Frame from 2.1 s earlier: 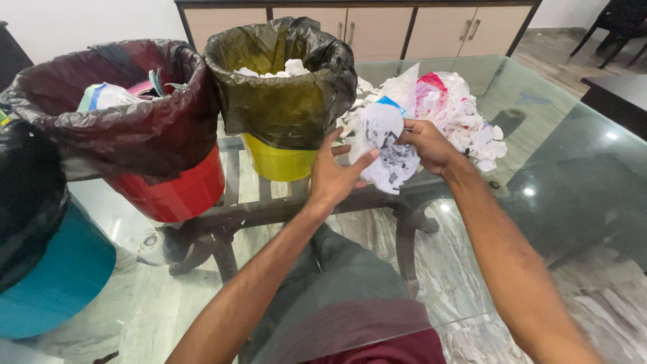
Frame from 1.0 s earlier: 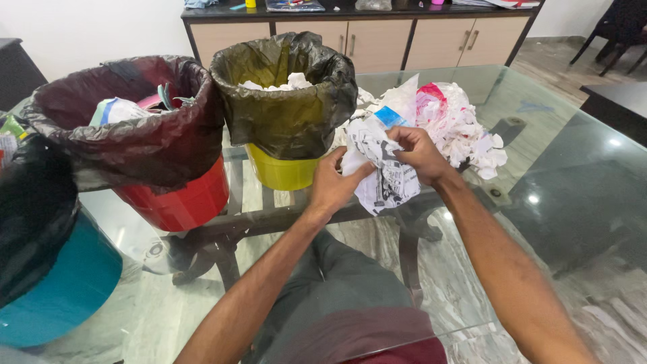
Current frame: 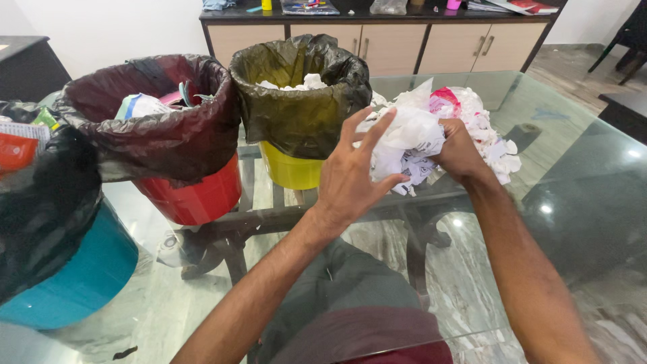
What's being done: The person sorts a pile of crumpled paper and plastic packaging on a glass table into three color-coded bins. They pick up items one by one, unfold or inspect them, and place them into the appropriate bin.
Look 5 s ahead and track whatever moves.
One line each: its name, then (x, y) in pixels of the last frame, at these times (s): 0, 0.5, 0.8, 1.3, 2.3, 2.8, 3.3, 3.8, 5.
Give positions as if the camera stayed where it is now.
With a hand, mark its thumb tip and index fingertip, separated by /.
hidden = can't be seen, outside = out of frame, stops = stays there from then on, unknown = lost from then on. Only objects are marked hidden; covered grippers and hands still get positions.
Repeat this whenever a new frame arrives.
white plastic bag with black print: (406, 147) (401, 138) (381, 129) (401, 131) (386, 137) (374, 137) (284, 98) (58, 73) outside
orange snack wrapper: (18, 147) (18, 147) (18, 147) (18, 147) (18, 147) (18, 147) (18, 147) outside outside
left hand: (405, 183)/(390, 113) (381, 157)/(378, 132) (365, 140)/(360, 127) (398, 157)/(377, 95) (385, 149)/(375, 106) (321, 110)/(259, 35) outside outside outside
right hand: (410, 147)/(406, 135) (425, 157)/(409, 106) (388, 175)/(386, 114) (404, 139)/(404, 120) (394, 155)/(394, 123) (382, 135)/(394, 120) (297, 104)/(319, 63) (94, 78)/(91, 12) outside

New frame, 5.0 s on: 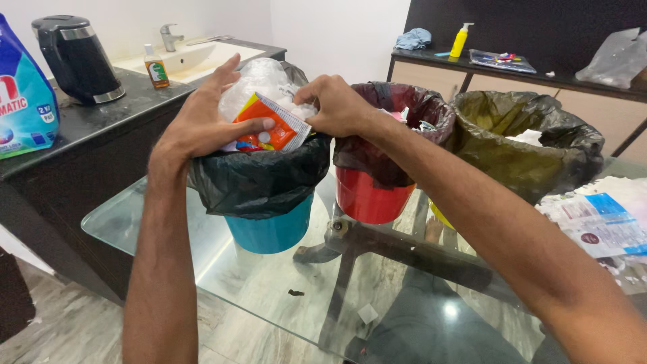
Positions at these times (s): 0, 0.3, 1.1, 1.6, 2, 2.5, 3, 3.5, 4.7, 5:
orange snack wrapper: (269, 125) (273, 125) (279, 129) (274, 127) (275, 135) (265, 136) (277, 127) (256, 130) stops
crumpled clear plastic bag: (255, 83) (260, 81) (263, 90) (260, 90) (260, 94) (264, 92) (257, 86) (247, 83) stops
left hand: (269, 134)/(232, 61) (271, 134)/(247, 83) (270, 140)/(253, 107) (269, 139)/(256, 115) (267, 143)/(258, 116) (262, 130)/(262, 116) (261, 111)/(244, 88) (399, 116)/(377, 96) (516, 240)/(516, 229) (515, 242)/(517, 230)
right hand: (301, 121)/(293, 106) (306, 112)/(297, 98) (301, 129)/(293, 132) (275, 95)/(281, 98) (269, 133)/(282, 131) (277, 147)/(290, 134) (342, 112)/(329, 97) (489, 181)/(474, 168) (607, 245)/(625, 233) (615, 244)/(640, 230)

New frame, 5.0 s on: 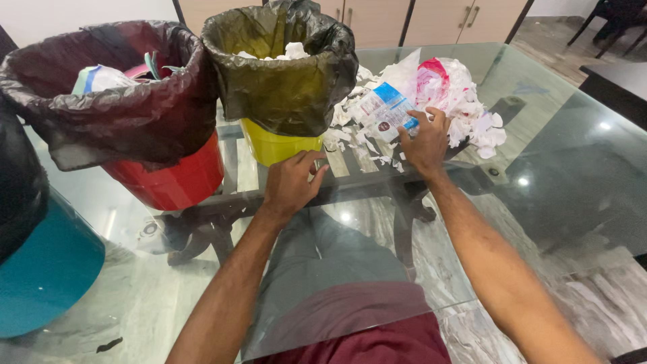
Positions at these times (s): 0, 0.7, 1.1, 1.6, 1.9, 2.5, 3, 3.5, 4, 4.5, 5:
small white tissue scrap: hidden hidden hidden (350, 159) (334, 158) (324, 153) (320, 154) (315, 141) (286, 12) (278, 39) hidden
left hand: (326, 169)/(323, 156) (325, 170)/(322, 159) (324, 171)/(320, 159) (324, 172)/(322, 160) (338, 178)/(332, 151) (326, 160)/(323, 148) (320, 152)/(316, 154) (311, 147)/(319, 140) (272, 44)/(264, 35) (234, 19)/(232, 11) (271, 33)/(266, 20)
right hand: (400, 131)/(410, 113) (356, 153)/(352, 129) (363, 163)/(348, 138) (356, 160)/(350, 138) (342, 159)/(337, 137) (334, 149)/(336, 135) (323, 162)/(328, 130) (322, 146)/(329, 129) (296, 8)/outside outside (386, 66)/(394, 45)

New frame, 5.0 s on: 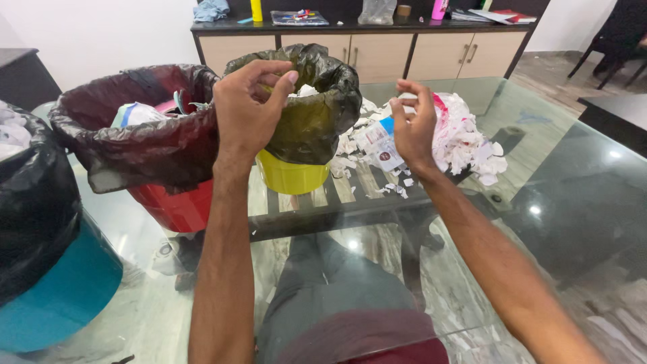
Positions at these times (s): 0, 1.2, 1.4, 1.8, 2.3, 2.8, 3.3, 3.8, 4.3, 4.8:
folded white paper scrap: hidden (438, 171) (438, 173) (443, 170) (429, 164) (422, 155) (390, 165) (377, 156) (371, 148) (293, 75)
left hand: (292, 75)/(289, 64) (376, 193)/(365, 169) (375, 194)/(363, 170) (373, 194)/(356, 176) (369, 189)/(352, 172) (375, 185)/(367, 162) (383, 173)/(386, 157) (372, 158)/(369, 149) (365, 146)/(369, 138) (288, 76)/(278, 44)
right hand: (394, 102)/(401, 84) (436, 182)/(444, 167) (433, 181)/(440, 166) (442, 178)/(435, 166) (427, 166)/(432, 164) (428, 162)/(418, 146) (403, 166)/(390, 154) (382, 168)/(377, 157) (375, 154)/(375, 149) (302, 86)/(304, 78)

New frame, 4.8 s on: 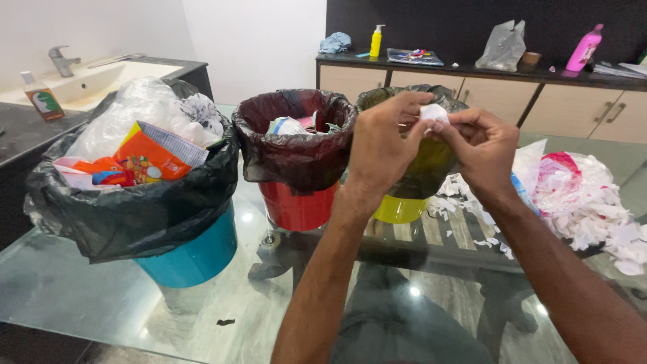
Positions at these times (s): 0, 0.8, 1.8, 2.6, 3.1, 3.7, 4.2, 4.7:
folded white paper scrap: (434, 115) (304, 111) (286, 126) stops
left hand: (434, 116)/(432, 89) (284, 103)/(272, 92) (457, 199)/(437, 203) (434, 221)/(431, 215) (435, 225)/(431, 220) (441, 236)/(426, 230) (442, 229)/(428, 230) (452, 229)/(439, 226)
right hand: (438, 125)/(441, 119) (312, 101)/(316, 95) (486, 203)/(497, 194) (457, 205)/(464, 195) (453, 208)/(457, 194) (475, 195)/(495, 178) (479, 190)/(500, 174) (521, 153)/(540, 144)

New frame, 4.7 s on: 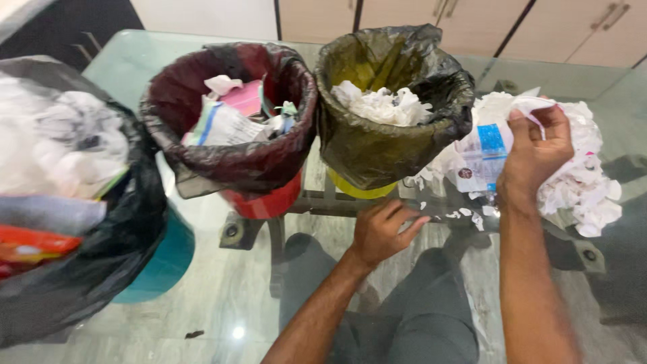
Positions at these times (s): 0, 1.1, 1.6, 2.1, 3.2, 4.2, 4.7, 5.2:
blue and white plastic packet: (481, 159) (481, 159) (481, 159) (481, 159) (481, 159) (504, 173) (404, 229) (404, 221)
folded white paper scrap: (532, 106) (246, 78) (236, 86) (216, 98) stops
left hand: (428, 218)/(415, 215) (221, 112)/(212, 105) (214, 123)/(171, 79) (283, 137)/(262, 94) (407, 223)/(407, 211) (412, 225)/(409, 211) (370, 215)/(392, 224) (369, 233)/(375, 215)
right hand: (511, 115)/(535, 103) (255, 80)/(253, 66) (241, 85)/(230, 75) (368, 152)/(376, 140) (467, 197)/(484, 183) (494, 196)/(548, 175) (408, 262)/(393, 252) (427, 254)/(468, 203)

